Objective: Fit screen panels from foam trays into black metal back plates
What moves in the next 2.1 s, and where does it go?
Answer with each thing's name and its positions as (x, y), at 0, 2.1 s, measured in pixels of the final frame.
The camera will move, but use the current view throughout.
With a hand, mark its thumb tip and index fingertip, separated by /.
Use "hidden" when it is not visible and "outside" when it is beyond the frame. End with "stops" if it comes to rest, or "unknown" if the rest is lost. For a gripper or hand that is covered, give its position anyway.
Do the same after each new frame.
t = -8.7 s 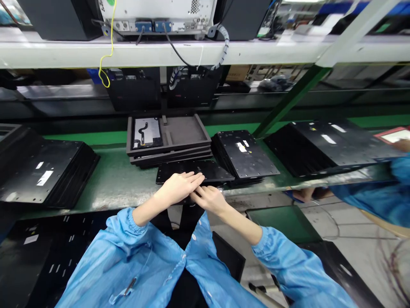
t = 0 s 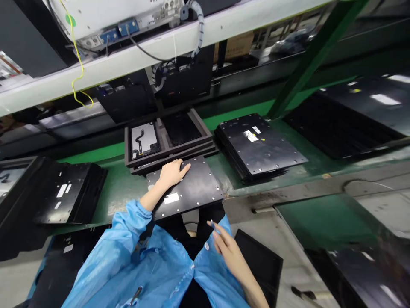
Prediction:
black back plate with white labels: (186, 187) (172, 177)
left hand: (190, 164)/(184, 163) (174, 190)/(194, 185)
right hand: (213, 232)/(209, 227) (188, 211)/(197, 196)

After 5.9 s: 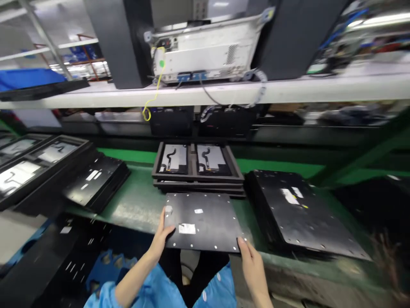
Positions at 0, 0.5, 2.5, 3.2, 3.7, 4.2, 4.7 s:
black back plate with white labels: (202, 222) (200, 221) (214, 225) (214, 225) (214, 225) (214, 225) (195, 223)
stack of black back plates: (301, 214) (301, 214) (303, 218) (374, 230) (377, 231) (338, 215) (338, 215)
thin metal pry tool: hidden hidden (196, 209) (196, 209) (196, 209) (189, 209) (183, 209)
left hand: (171, 224)/(165, 208) (165, 222)/(163, 209) (286, 212)/(261, 207) (354, 226)/(314, 220) (357, 226)/(315, 218) (312, 236)/(320, 219) (162, 219)/(164, 212)

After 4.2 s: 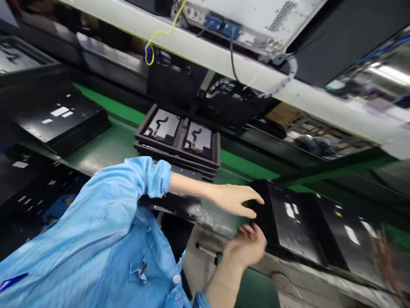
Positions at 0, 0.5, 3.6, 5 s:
black back plate with white labels: (179, 204) (165, 188) (336, 272) hidden
thin metal pry tool: (163, 175) (158, 174) hidden (130, 170)
left hand: (255, 217)/(266, 207) (134, 178)/(137, 172) (361, 232)/(334, 222) (134, 190)/(140, 180)
right hand: (256, 234)/(244, 224) (163, 185)/(163, 190) outside unknown

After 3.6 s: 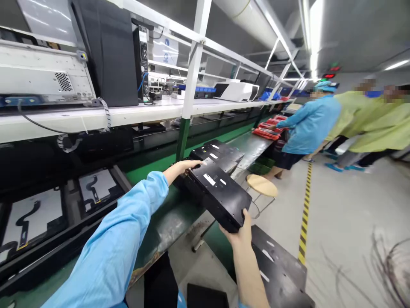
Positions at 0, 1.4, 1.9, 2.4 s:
left hand: (206, 162)/(200, 167) outside outside unknown

